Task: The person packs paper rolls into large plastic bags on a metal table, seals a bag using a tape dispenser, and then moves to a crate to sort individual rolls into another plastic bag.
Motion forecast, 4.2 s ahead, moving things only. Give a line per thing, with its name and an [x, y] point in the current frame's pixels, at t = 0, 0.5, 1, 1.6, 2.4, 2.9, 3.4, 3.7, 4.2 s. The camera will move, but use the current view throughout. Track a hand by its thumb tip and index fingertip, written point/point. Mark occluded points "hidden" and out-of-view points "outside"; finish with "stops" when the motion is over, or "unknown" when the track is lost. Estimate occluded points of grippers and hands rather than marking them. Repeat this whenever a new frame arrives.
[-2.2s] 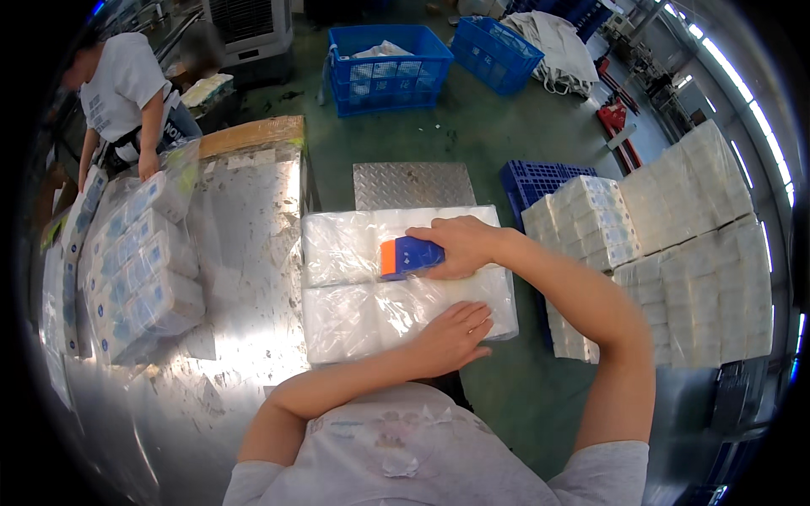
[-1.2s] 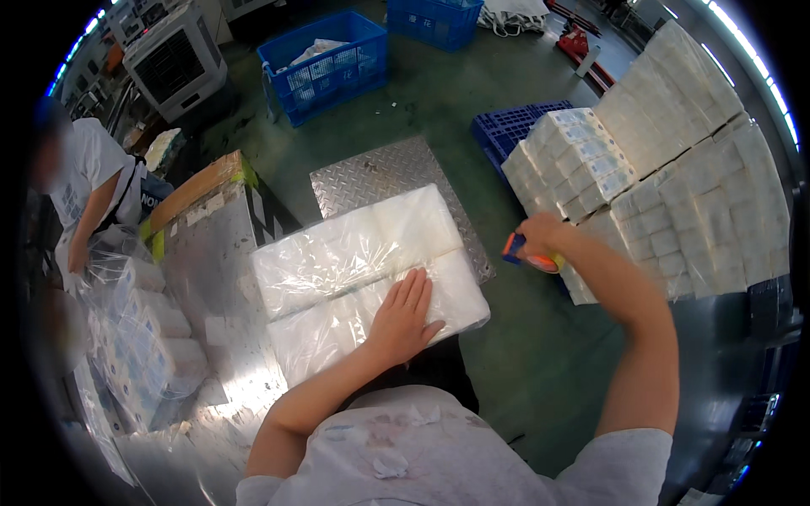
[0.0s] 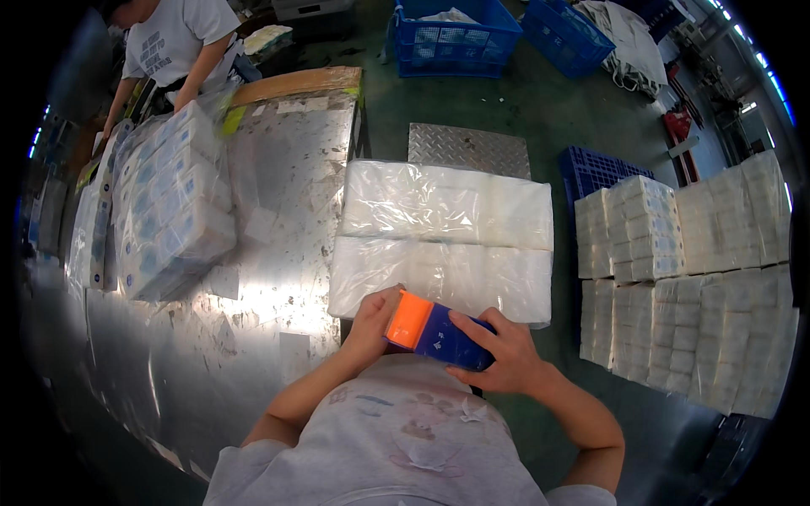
blue and orange tape dispenser: [438, 333] [435, 329] [500, 313] [572, 303] [560, 254] [584, 206] [566, 259] [600, 248] [318, 297]
left hand: [395, 289]/[412, 308] [397, 283]/[410, 301] [317, 249]/[318, 269] [328, 248]/[341, 252] [434, 276]/[417, 226] [438, 276]/[423, 225] [439, 279]/[422, 229] [449, 286]/[442, 250] [368, 298]/[358, 277]
right hand: [453, 367]/[452, 314] [452, 364]/[460, 310] [533, 347]/[525, 307] [573, 324]/[575, 287] [543, 266]/[570, 250] [561, 219]/[591, 209] [559, 264]/[582, 249] [607, 265]/[601, 251] [390, 329]/[393, 274]

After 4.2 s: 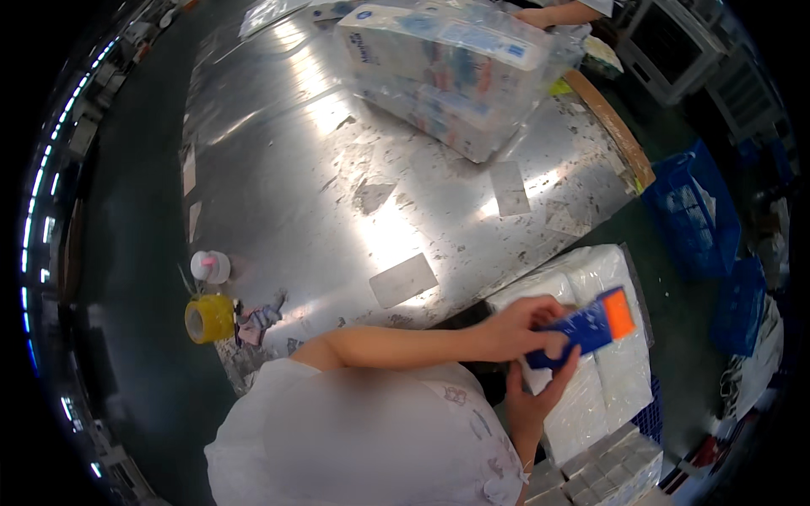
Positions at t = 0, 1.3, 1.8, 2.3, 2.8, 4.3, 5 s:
blue and orange tape dispenser: [582, 329] [301, 257] stops
long wrapped pack of paper rolls: hidden hidden [660, 7] [660, 7] [660, 7] [625, 113] [609, 101]
left hand: [555, 344]/[561, 322] [559, 358]/[543, 366] [545, 373]/[515, 374] [595, 350]/[534, 385] [584, 377]/[535, 398] [612, 204]/[612, 180] [592, 151]/[596, 137]
right hand: [521, 367]/[576, 348] [557, 374]/[553, 377] [540, 378]/[538, 387] [594, 392]/[587, 362] [582, 380]/[565, 367] [566, 408]/[586, 403] [567, 409]/[587, 404]

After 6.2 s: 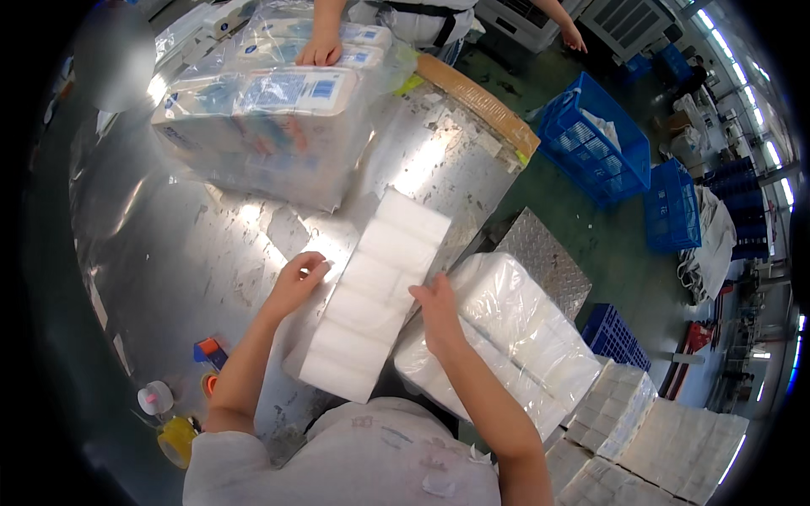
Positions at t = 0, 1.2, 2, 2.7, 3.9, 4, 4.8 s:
long wrapped pack of paper rolls: [376, 296] [413, 314] outside [682, 477] [747, 304] [747, 298] [741, 192]
left hand: [329, 271]/[330, 271] [301, 280]/[318, 256] [554, 431]/[544, 406] [602, 467]/[598, 445] [693, 303]/[683, 307] [694, 300]/[683, 303] [703, 221]/[691, 215]
right hand: [412, 291]/[426, 274] [400, 388]/[472, 297] [577, 452]/[575, 416] [600, 482]/[604, 451] [697, 329]/[688, 321] [698, 325]/[689, 317] [707, 239]/[700, 232]

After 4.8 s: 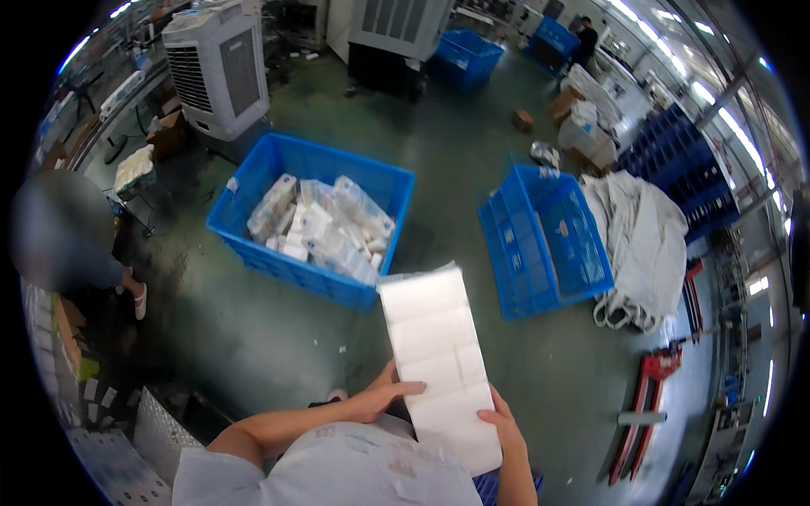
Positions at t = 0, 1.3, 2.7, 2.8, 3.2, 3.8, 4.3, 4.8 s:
long wrapped pack of paper rolls: [440, 367] [475, 151] [446, 125] [446, 125] [486, 101] [547, 57] [548, 50] [550, 43]
left hand: [422, 385]/[412, 356] [479, 155]/[466, 163] [451, 138]/[437, 126] [451, 136]/[437, 127] [485, 92]/[481, 101] [523, 50]/[531, 50] [536, 40]/[534, 46] [534, 32]/[532, 37]
right hand: [477, 411]/[477, 379] [479, 178]/[472, 177] [498, 135]/[496, 136] [499, 135]/[497, 136] [500, 126]/[499, 133] [542, 57]/[534, 54] [542, 45]/[536, 45] [554, 37]/[549, 37]

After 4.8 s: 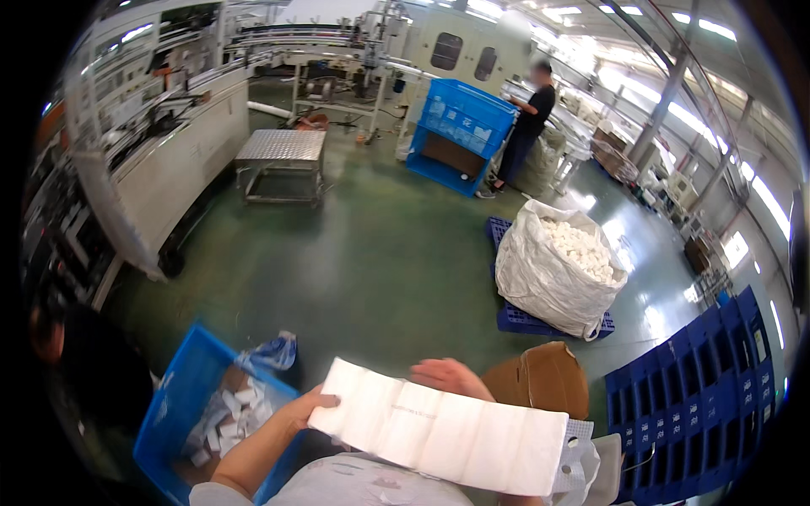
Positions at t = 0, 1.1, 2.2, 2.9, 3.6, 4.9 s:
long wrapped pack of paper rolls: [439, 426] [444, 156] [484, 95] [501, 104] [509, 112] [508, 106]
left hand: [340, 401]/[348, 385] [416, 140]/[423, 142] [458, 81]/[460, 86] [491, 95]/[487, 96] [497, 102]/[497, 110] [503, 107]/[504, 113]
right hand: [461, 363]/[428, 373] [487, 170]/[481, 176] [513, 104]/[511, 113] [531, 108]/[530, 115] [537, 112]/[538, 119] [510, 103]/[515, 105]

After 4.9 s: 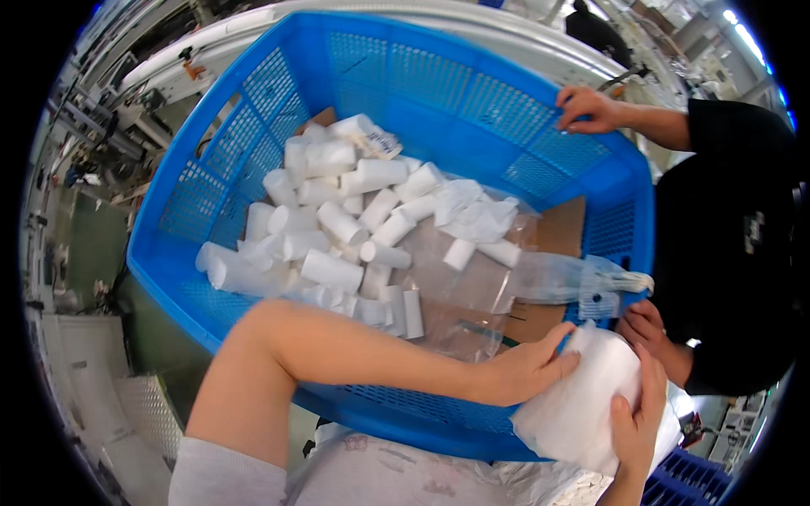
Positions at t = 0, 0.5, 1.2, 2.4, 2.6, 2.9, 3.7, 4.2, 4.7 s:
long wrapped pack of paper rolls: [592, 402] [572, 386] [583, 395] [616, 417] [619, 416] [600, 421] [609, 413] [631, 455] [626, 435]
single white paper roll: [381, 173] [381, 173] [391, 167] [673, 280] [682, 299] [633, 269] hidden hidden hidden
left hand: [566, 361]/[564, 334] [336, 237]/[356, 220] [369, 180]/[381, 155] [630, 220]/[634, 272] [644, 239]/[643, 287] [585, 199]/[578, 240] [570, 367]/[544, 300] [550, 451]/[665, 309] [553, 429]/[634, 380]
right hand: [615, 397]/[639, 352] [625, 381]/[634, 358] [651, 375]/[649, 365] [643, 364]/[692, 328] [635, 362]/[677, 322] [646, 357]/[646, 345] [632, 348]/[629, 358] [626, 391]/[627, 391] [633, 457]/[653, 402]

